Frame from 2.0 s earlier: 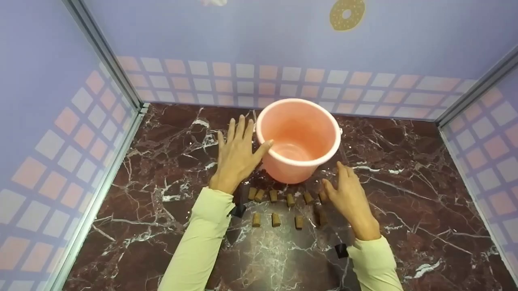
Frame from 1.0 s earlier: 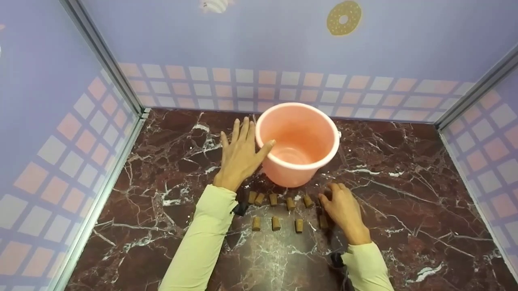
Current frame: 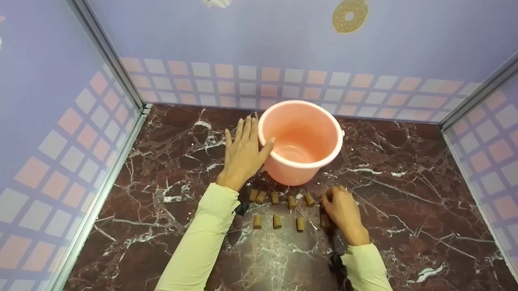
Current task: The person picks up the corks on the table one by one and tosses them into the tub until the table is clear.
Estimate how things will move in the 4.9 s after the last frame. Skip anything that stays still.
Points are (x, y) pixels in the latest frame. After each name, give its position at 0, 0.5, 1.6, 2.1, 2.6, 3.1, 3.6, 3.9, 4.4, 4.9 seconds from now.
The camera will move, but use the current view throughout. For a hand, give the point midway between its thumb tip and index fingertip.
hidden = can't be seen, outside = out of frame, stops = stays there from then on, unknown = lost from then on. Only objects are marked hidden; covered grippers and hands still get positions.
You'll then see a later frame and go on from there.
brown cork: (325, 196) (328, 194) (342, 169) (348, 158) (340, 146) (327, 143) (322, 143) (320, 143) hidden hidden
right hand: (323, 195) (326, 190) (338, 165) (343, 155) (336, 145) (324, 142) (319, 142) (318, 142) (318, 142) (320, 146)

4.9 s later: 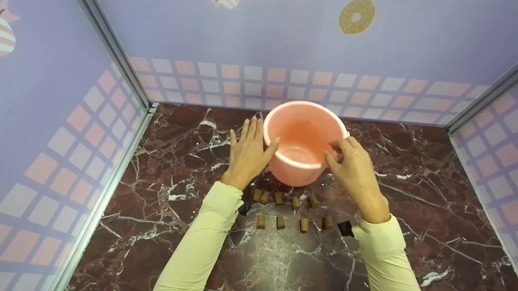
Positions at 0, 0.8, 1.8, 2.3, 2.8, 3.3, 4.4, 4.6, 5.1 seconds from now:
right hand: (326, 147) (330, 157) (331, 182) (331, 194) (328, 206) (323, 213) stops

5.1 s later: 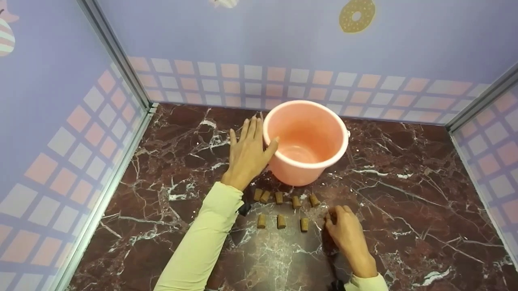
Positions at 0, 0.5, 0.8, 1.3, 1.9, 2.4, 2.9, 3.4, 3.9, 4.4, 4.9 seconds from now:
brown cork: (329, 217) (332, 211) (333, 206) (339, 193) (343, 176) (341, 164) (335, 152) (329, 147) (326, 146) (303, 148) (282, 149)
right hand: (326, 212) (328, 207) (329, 202) (335, 190) (341, 173) (338, 161) (332, 149) (325, 146) stops

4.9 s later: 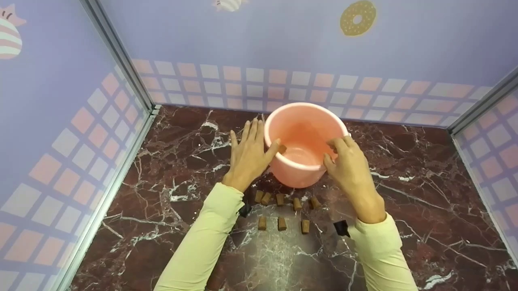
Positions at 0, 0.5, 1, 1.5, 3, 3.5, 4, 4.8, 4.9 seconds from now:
right hand: (325, 147) (329, 152) (331, 161) (331, 170) (318, 190) (315, 195) (314, 200) stops

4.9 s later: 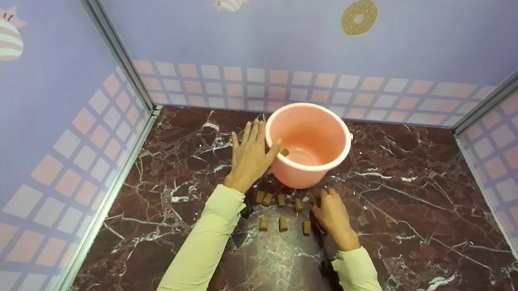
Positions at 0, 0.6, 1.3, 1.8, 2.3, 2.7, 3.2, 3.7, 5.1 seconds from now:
brown cork: (316, 201) (320, 199) (328, 189) (334, 180) (339, 169) (337, 158) (330, 151) (327, 151) hidden
right hand: (314, 200) (319, 198) (326, 188) (333, 178) (339, 167) (335, 156) (328, 149) (325, 149) (326, 161)

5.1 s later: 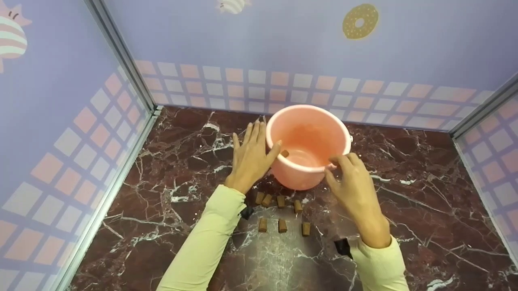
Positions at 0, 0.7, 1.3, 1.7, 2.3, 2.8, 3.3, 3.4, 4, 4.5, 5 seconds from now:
right hand: (327, 163) (327, 180) (320, 192) (315, 199) (311, 207) (310, 212) (307, 214) (306, 214) (300, 215) (299, 218) (298, 221)

